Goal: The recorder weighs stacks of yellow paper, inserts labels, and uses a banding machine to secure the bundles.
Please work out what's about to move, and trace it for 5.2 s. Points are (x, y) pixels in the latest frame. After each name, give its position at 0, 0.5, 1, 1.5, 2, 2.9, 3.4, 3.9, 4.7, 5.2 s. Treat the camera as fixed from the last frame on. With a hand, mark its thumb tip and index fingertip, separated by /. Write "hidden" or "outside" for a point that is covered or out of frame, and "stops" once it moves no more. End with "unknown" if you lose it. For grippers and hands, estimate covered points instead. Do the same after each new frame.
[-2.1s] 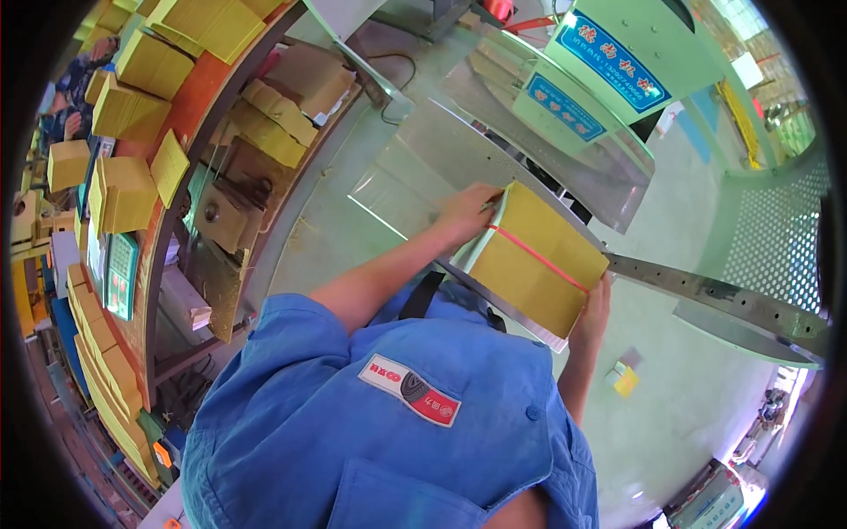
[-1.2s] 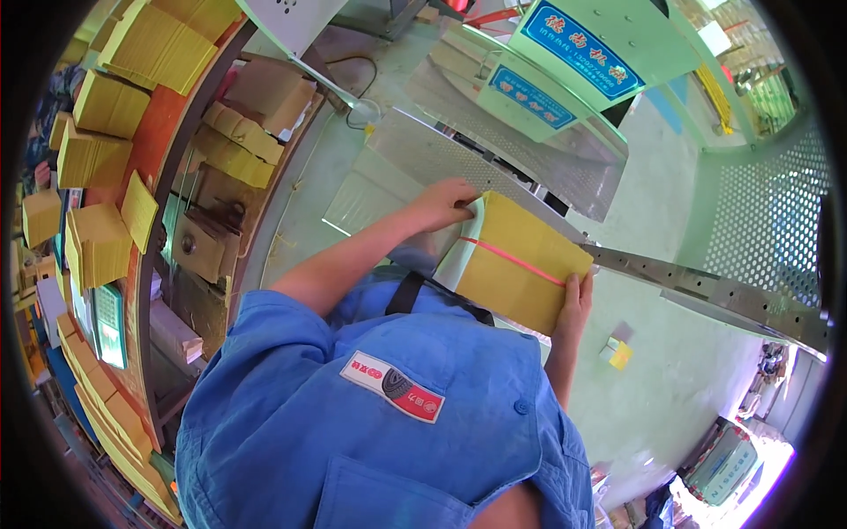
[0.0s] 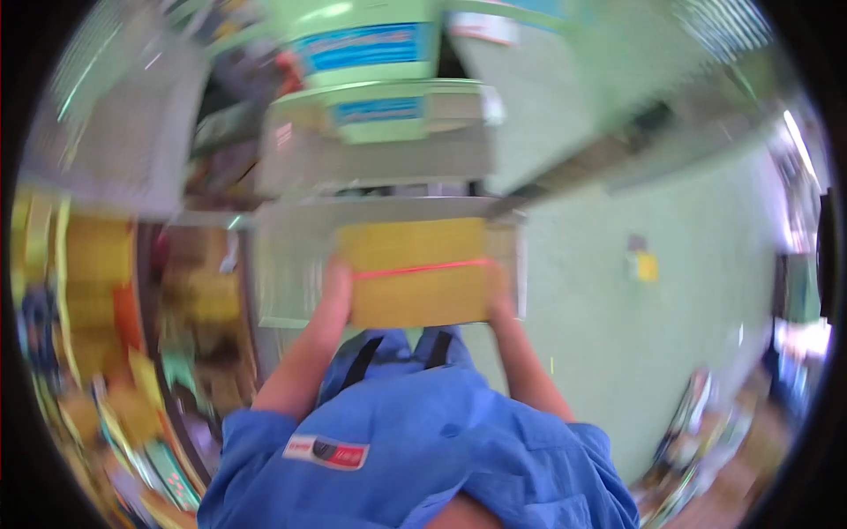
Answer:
yellow paper bundle: (416, 271) (578, 361) (655, 390) (686, 323) (647, 299) (646, 281) hidden hidden hidden hidden
left hand: (338, 255)/(356, 255) (567, 275)/(574, 273) (670, 343)/(655, 340) (682, 287)/(680, 299) (634, 283)/(629, 290) (579, 304)/(567, 305) (584, 438)/(574, 443) (562, 429)/(554, 429) (335, 493)/(339, 490) (157, 473)/(142, 469)
right hand: (481, 265)/(470, 264) (585, 379)/(584, 364) (650, 406)/(645, 398) (688, 333)/(683, 329) (651, 302)/(646, 301) (647, 337)/(643, 336) (623, 301)/(618, 296) (547, 320)/(542, 320) (353, 401)/(354, 399) (267, 418)/(269, 413)

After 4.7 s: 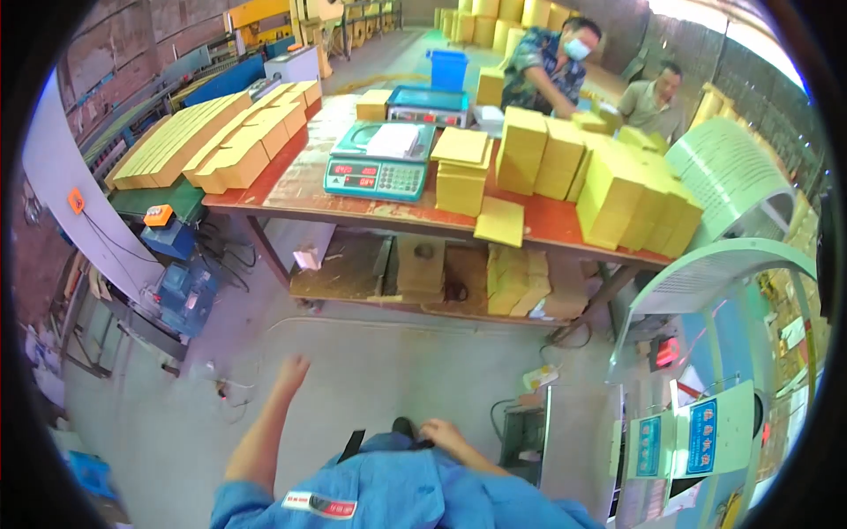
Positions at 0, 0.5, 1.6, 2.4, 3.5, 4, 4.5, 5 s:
yellow paper bundle: (609, 197) (609, 197) (609, 197) (609, 197) (609, 197) (609, 197) (609, 197) (602, 214)
white paper label: hidden hidden (395, 132) (385, 143) (608, 140) (616, 172) (618, 170) (619, 191)
white paper label: hidden hidden hidden (392, 143) (545, 251) (546, 261) (574, 273) (593, 257)
left hand: (309, 360)/(306, 361) (396, 156)/(403, 137) (384, 152)/(384, 148) (378, 148)/(383, 150) (595, 130)/(594, 132) (609, 166)/(600, 141) (607, 152)/(601, 141) (622, 182)/(619, 176)
right hand: (423, 427)/(420, 425) (423, 332)/(422, 332) (411, 163)/(401, 161) (388, 153)/(388, 150) (566, 269)/(567, 269) (565, 279)/(564, 277) (578, 281)/(579, 276) (608, 260)/(613, 253)

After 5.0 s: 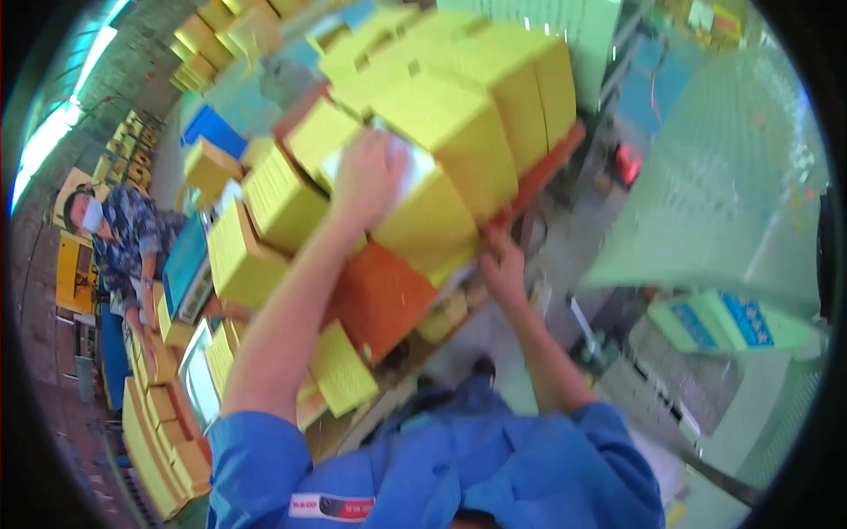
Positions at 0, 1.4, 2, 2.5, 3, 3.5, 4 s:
yellow paper bundle: (421, 214) (602, 459) (648, 455) stops
white paper label: (408, 165) (572, 406) (588, 436) (631, 411) (634, 408) hidden hidden
white paper label: (463, 271) (626, 507) (682, 487) (655, 469) (671, 461) hidden hidden
left hand: (399, 153)/(388, 140) (566, 427)/(578, 383) (609, 428)/(619, 402) (627, 433)/(627, 408) (627, 429)/(629, 411) (622, 410)/(620, 410) (626, 414)/(622, 415)
right hand: (486, 252)/(482, 233) (625, 498)/(626, 486) (680, 482)/(675, 487) (654, 480)/(658, 460) (660, 477)/(667, 464) (676, 471)/(658, 467) (670, 471)/(659, 465)

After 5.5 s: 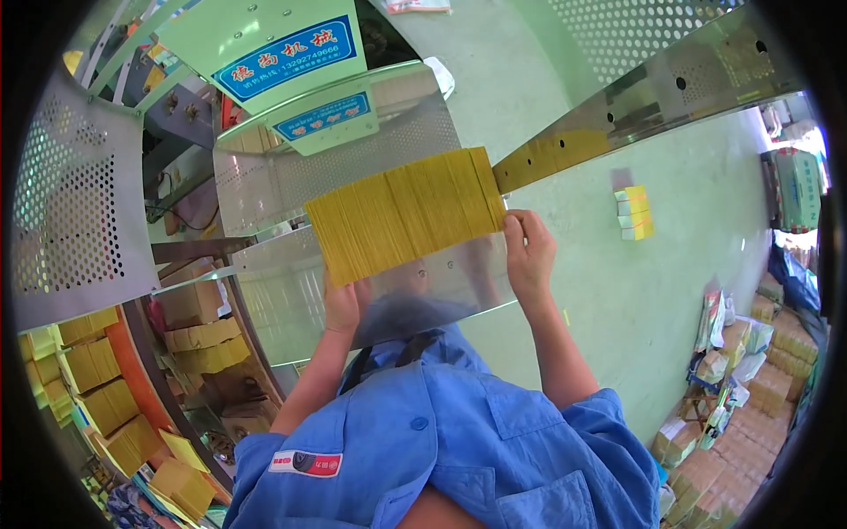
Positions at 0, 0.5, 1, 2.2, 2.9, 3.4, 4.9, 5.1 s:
yellow paper bundle: (406, 214) (384, 222) (410, 215) (393, 261) (387, 263) (392, 265) (388, 182) (388, 179)
white paper label: hidden hidden hidden (318, 301) (296, 254) (305, 251) hidden hidden
left hand: (353, 266)/(350, 252) (339, 258)/(345, 238) (343, 256)/(354, 242) (295, 265)/(318, 264) (299, 280)/(317, 264) (313, 276)/(332, 258) (328, 196)/(344, 182) (325, 196)/(341, 182)
right hand: (508, 227)/(508, 219) (418, 230)/(421, 163) (514, 245)/(516, 227) (476, 232)/(460, 234) (468, 239)/(455, 226) (475, 246)/(457, 229) (451, 164)/(467, 150) (447, 164)/(460, 150)

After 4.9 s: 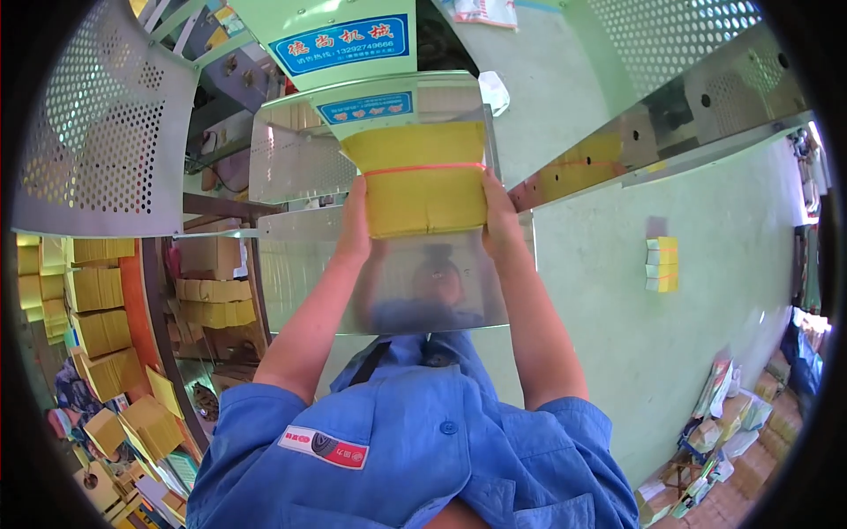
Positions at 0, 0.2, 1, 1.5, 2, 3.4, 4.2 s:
yellow paper bundle: (422, 180) (424, 178) (372, 246) (358, 274) (358, 277) (358, 263) (371, 235)
white paper label: hidden hidden hidden (307, 258) (313, 293) hidden hidden
white paper label: hidden hidden hidden (444, 258) hidden hidden (443, 232)
left hand: (361, 181)/(380, 172) (358, 180)/(377, 171) (315, 250)/(337, 243) (309, 274)/(321, 273) (299, 285)/(307, 279) (293, 279)/(320, 258) (290, 244)/(288, 218)
right hand: (486, 175)/(506, 165) (482, 174)/(499, 164) (449, 232)/(438, 216) (450, 254)/(434, 244) (464, 253)/(456, 245) (472, 262)/(460, 242) (473, 231)/(474, 206)

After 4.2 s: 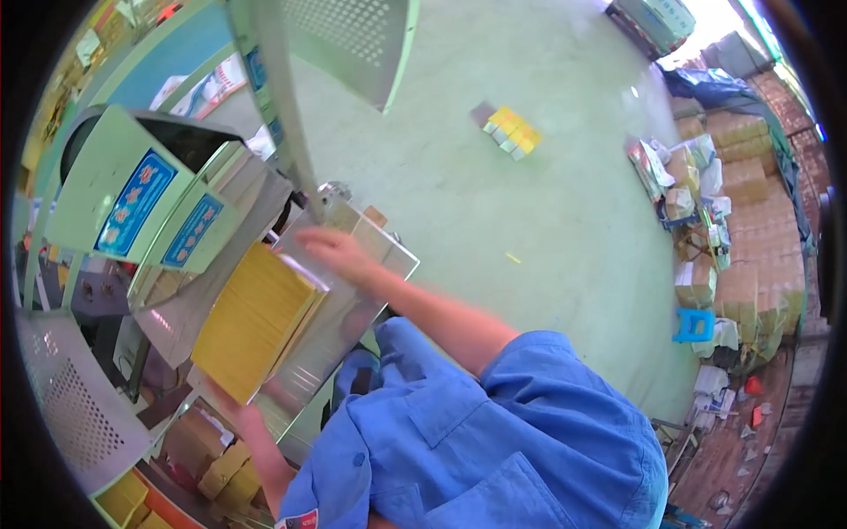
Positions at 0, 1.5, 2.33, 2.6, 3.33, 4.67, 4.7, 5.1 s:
yellow paper bundle: (258, 321) (588, 128) (544, 155) (542, 155) (539, 154) hidden hidden hidden
white paper label: (304, 274) hidden hidden (543, 157) hidden hidden hidden hidden
left hand: (220, 378)/(206, 364) (557, 127)/(552, 133) (525, 168)/(528, 174) unknown
right hand: (305, 253)/(294, 237) (596, 144)/(585, 147) (548, 156)/(545, 162) (548, 158)/(545, 161) (568, 186)/(568, 189) (422, 334)/(422, 333) (414, 347)/(415, 345) (382, 431)/(383, 427)

